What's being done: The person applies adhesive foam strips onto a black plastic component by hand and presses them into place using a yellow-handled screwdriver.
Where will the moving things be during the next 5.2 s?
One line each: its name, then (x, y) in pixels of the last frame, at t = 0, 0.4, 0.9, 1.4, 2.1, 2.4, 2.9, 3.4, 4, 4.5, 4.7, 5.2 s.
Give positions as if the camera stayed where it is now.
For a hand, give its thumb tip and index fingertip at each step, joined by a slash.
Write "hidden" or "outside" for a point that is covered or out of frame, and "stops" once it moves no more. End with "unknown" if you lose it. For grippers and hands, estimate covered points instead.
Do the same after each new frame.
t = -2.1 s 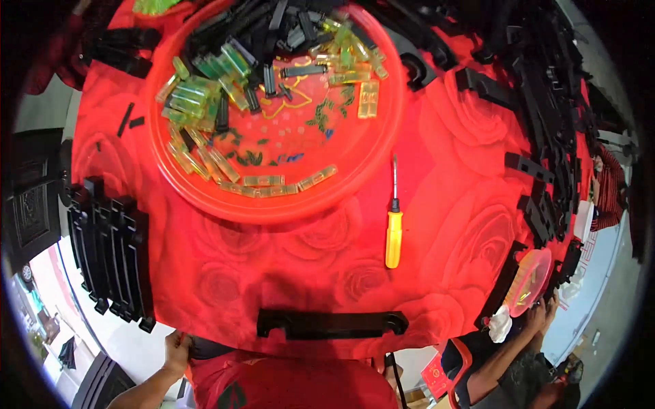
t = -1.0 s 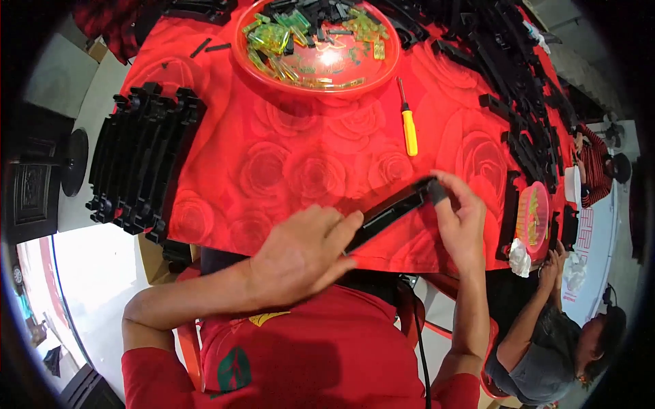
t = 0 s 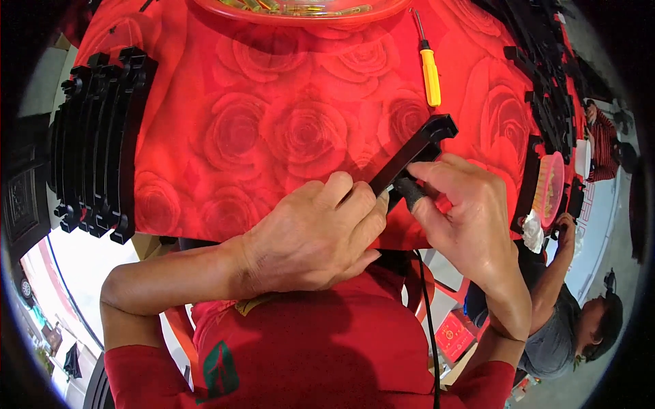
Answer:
long black plastic component: (381, 185) (381, 189) (381, 188) (386, 182) (402, 178) (405, 175) (410, 172) (415, 172) (413, 188) (409, 192) (410, 186) (405, 186)
yellow-handled screwdriver: (428, 59) (428, 59) (428, 59) (428, 59) (428, 59) (428, 59) (428, 59) (428, 59) (428, 59) (428, 59) (428, 59) (466, 91)
left hand: (360, 261)/(379, 202) (353, 256)/(375, 212) (343, 246)/(372, 213) (361, 245)/(375, 206) (381, 199)/(391, 166) (382, 198)/(394, 171) (389, 192)/(392, 173) (394, 188)/(392, 173) (388, 204)/(388, 188) (394, 203)/(389, 188) (393, 205)/(390, 190) (393, 200)/(385, 186)
right hand: (419, 199)/(420, 179) (426, 194)/(431, 178) (421, 191)/(429, 175) (421, 190)/(426, 183) (421, 190)/(418, 180) (426, 194)/(416, 177) (419, 204)/(412, 176) (440, 179)/(444, 150) (445, 186)/(450, 155) (426, 214)/(411, 195) (470, 168)/(453, 146) (462, 81)/(465, 77)

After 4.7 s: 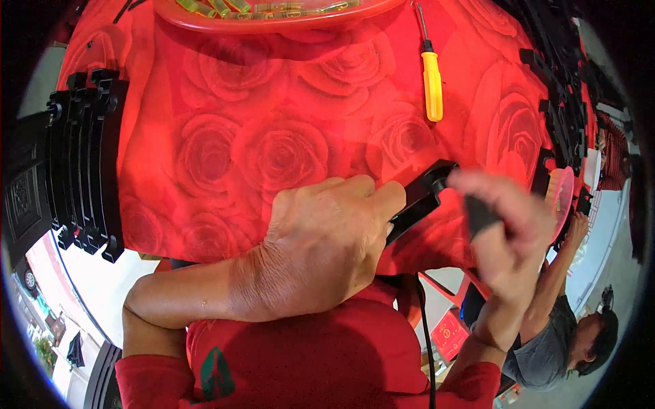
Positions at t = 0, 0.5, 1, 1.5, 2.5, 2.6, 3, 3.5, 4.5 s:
yellow-handled screwdriver: (430, 62) (473, 108) (461, 231) (464, 233) (455, 234) (455, 235) (454, 238) (464, 233) (527, 149)
right hand: (469, 198)/(453, 170) (470, 94)/(474, 88) (444, 227)/(473, 214) (489, 218)/(448, 239) (484, 219)/(448, 245) (476, 219)/(447, 247) (433, 221)/(438, 246) (504, 217)/(458, 240) (540, 113)/(523, 120)

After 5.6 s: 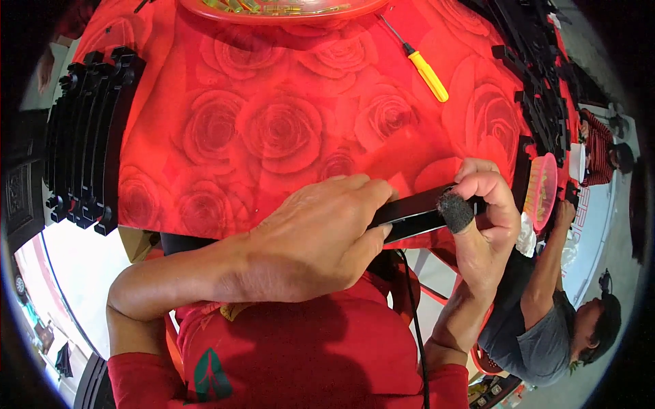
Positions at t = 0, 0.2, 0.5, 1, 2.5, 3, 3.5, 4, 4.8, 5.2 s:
long black plastic component: (389, 221) (398, 226) (411, 220) (423, 202) (420, 195) (416, 199) (415, 185) (396, 193) (377, 171) (382, 172)
left hand: (382, 225)/(387, 204) (383, 241)/(384, 225) (394, 235)/(394, 218) (401, 223)/(416, 194) (400, 210)/(410, 188) (400, 213)/(405, 198) (404, 204)/(413, 178) (377, 210)/(410, 166) (360, 186)/(376, 157) (364, 188)/(370, 164)
right hand: (434, 208)/(454, 196) (452, 208)/(464, 192) (487, 211)/(501, 172) (438, 239)/(447, 207) (454, 218)/(444, 201) (455, 221)/(442, 201) (431, 222)/(435, 192) (419, 220)/(432, 201) (415, 176)/(424, 172) (417, 176)/(423, 170)

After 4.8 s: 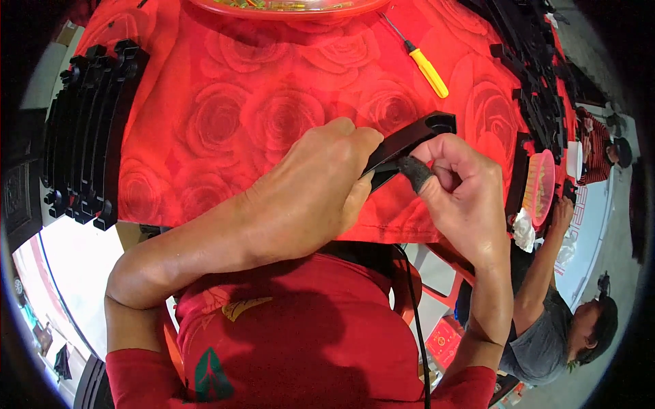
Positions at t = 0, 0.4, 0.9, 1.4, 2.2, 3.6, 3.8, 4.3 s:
long black plastic component: (377, 166) (381, 167) (386, 167) (382, 167) (385, 163) (385, 172) (382, 179) (393, 173)
left hand: (360, 180)/(375, 151) (364, 182)/(370, 159) (364, 179)/(363, 158) (364, 176)/(364, 154) (364, 178)/(366, 155) (363, 180)/(367, 157) (359, 182)/(361, 165) (369, 173)/(376, 148)
right hand: (414, 171)/(423, 166) (416, 170)/(422, 165) (411, 171)/(411, 168) (408, 161)/(405, 158) (435, 156)/(433, 125) (425, 156)/(407, 137) (424, 177)/(407, 148) (416, 174)/(403, 149)

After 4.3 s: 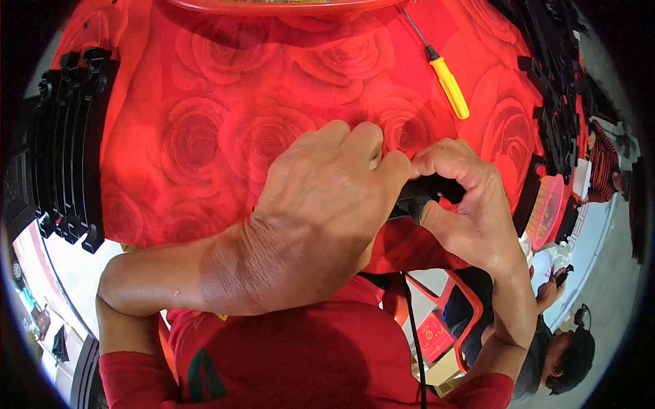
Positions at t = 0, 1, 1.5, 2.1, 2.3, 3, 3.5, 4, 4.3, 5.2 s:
yellow-handled screwdriver: (438, 65) (438, 65) (438, 65) (438, 65) (438, 65) (492, 202) (469, 247) (457, 263) (489, 229) (473, 215)
left hand: (371, 203)/(381, 179) (385, 195)/(391, 184) (366, 236)/(367, 216) (360, 238)/(373, 214) (360, 235)/(376, 211) (349, 234)/(370, 214) (350, 242)/(373, 222) stops
right hand: (421, 204)/(412, 178) (422, 200)/(415, 185) (420, 200)/(411, 180) (423, 201)/(414, 182) (446, 182)/(443, 158) (468, 200)/(482, 189) (507, 252)/(483, 259) (521, 281)/(473, 293) (568, 272)/(500, 270) (553, 230)/(489, 254)

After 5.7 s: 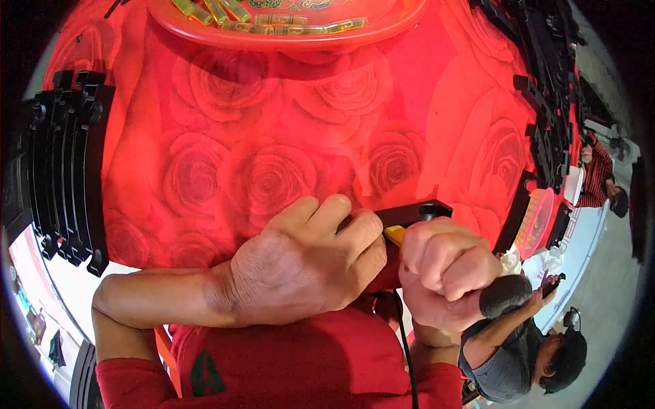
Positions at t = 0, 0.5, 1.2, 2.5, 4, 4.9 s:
long black plastic component: (383, 220) (382, 222) (382, 224) (379, 219) (372, 227) (384, 251)
yellow-handled screwdriver: (445, 261) (447, 254) (457, 263) (446, 259) (438, 87) (438, 87)
left hand: (346, 264)/(365, 245) (342, 269)/(362, 245) (340, 263)/(365, 246) (339, 265)/(359, 245) (336, 258)/(359, 239) (369, 266)/(371, 242)
right hand: (449, 281)/(455, 286) (509, 274)/(454, 277) (528, 297)/(461, 292) (494, 295)/(456, 289) (409, 222)/(409, 193) (420, 262)/(423, 221)

